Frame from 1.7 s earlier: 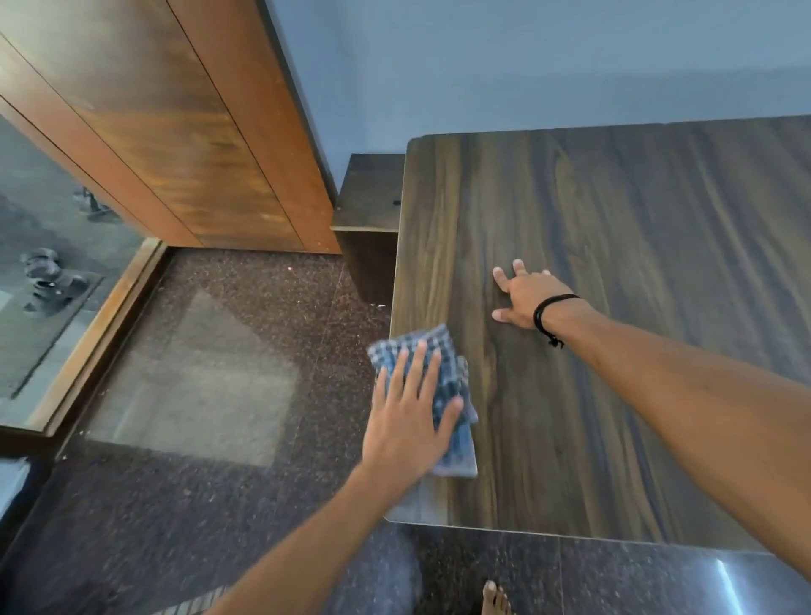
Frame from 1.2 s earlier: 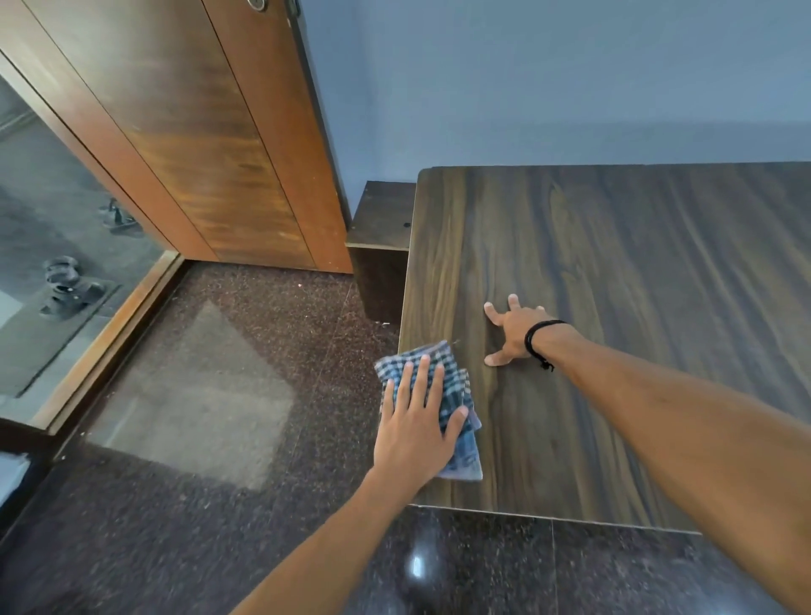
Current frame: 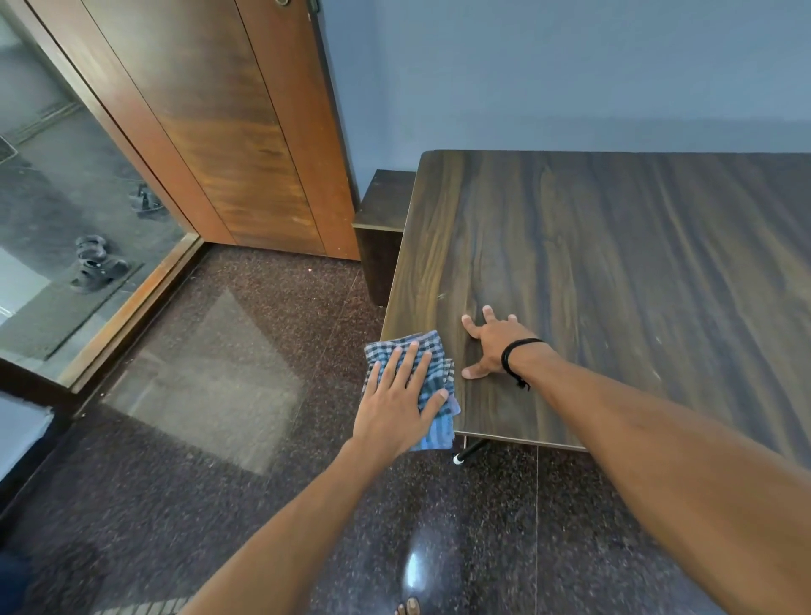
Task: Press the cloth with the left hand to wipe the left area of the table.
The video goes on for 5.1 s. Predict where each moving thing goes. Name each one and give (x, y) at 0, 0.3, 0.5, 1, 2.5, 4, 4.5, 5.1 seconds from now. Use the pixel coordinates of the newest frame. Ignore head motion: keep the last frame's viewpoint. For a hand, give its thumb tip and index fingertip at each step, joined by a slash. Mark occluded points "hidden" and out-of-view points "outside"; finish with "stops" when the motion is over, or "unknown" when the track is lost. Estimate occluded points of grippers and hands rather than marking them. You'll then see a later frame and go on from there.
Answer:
blue checkered cloth: (414, 387) (419, 408) (416, 377) (419, 366) (475, 352) (482, 195) (485, 211) (504, 332)
left hand: (439, 388)/(421, 346) (446, 414)/(428, 368) (441, 373)/(422, 337) (446, 365)/(423, 332) (499, 349)/(491, 313) (499, 186)/(486, 169) (505, 206)/(490, 189) (531, 330)/(514, 300)
right hand: (461, 376)/(466, 313) (465, 379)/(467, 317) (464, 376)/(466, 314) (463, 376)/(469, 318) (538, 340)/(521, 295) (524, 253)/(522, 201) (539, 249)/(529, 205) (545, 256)/(533, 223)

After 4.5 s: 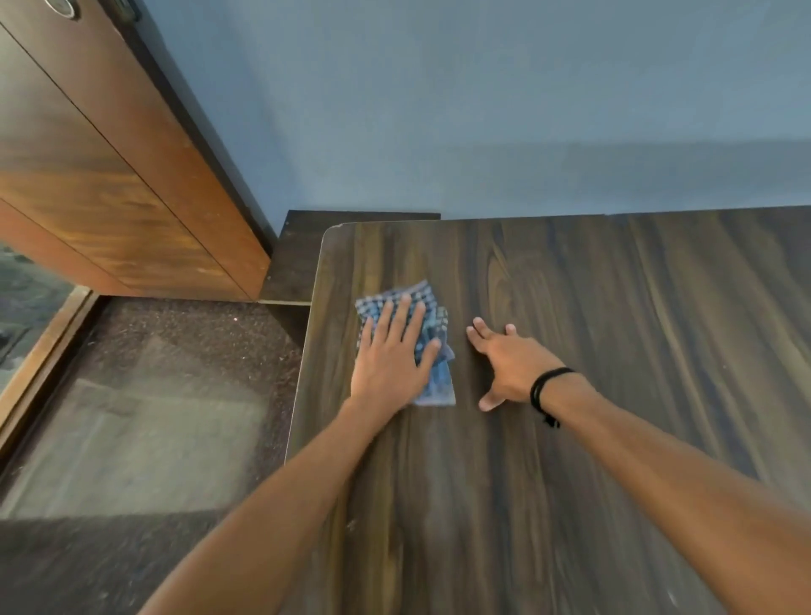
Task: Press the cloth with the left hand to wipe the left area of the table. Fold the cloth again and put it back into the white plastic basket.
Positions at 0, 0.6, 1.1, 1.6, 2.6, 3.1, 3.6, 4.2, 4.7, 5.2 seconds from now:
blue checkered cloth: (409, 342) (441, 599) outside outside (778, 351) outside hidden hidden hidden outside
left hand: (435, 339)/(415, 302) (479, 603)/(453, 523) outside/(447, 597) outside (657, 350)/(585, 302) outside unknown
right hand: (487, 408)/(471, 323) (497, 415)/(478, 354) (516, 509)/(501, 442) outside outside/(767, 315) outside unknown

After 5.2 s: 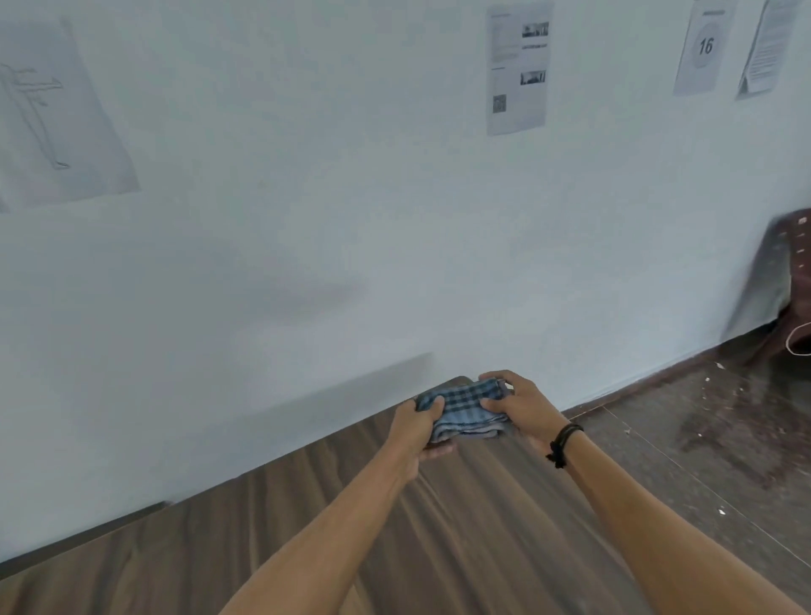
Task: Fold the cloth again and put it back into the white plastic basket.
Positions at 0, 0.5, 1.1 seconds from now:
blue checkered cloth: (464, 411) (515, 385) (537, 397)
left hand: (444, 397)/(444, 404) (493, 385)/(493, 384) (526, 396)/(511, 396)
right hand: (482, 401)/(479, 383) (525, 377)/(522, 373) (543, 393)/(547, 396)

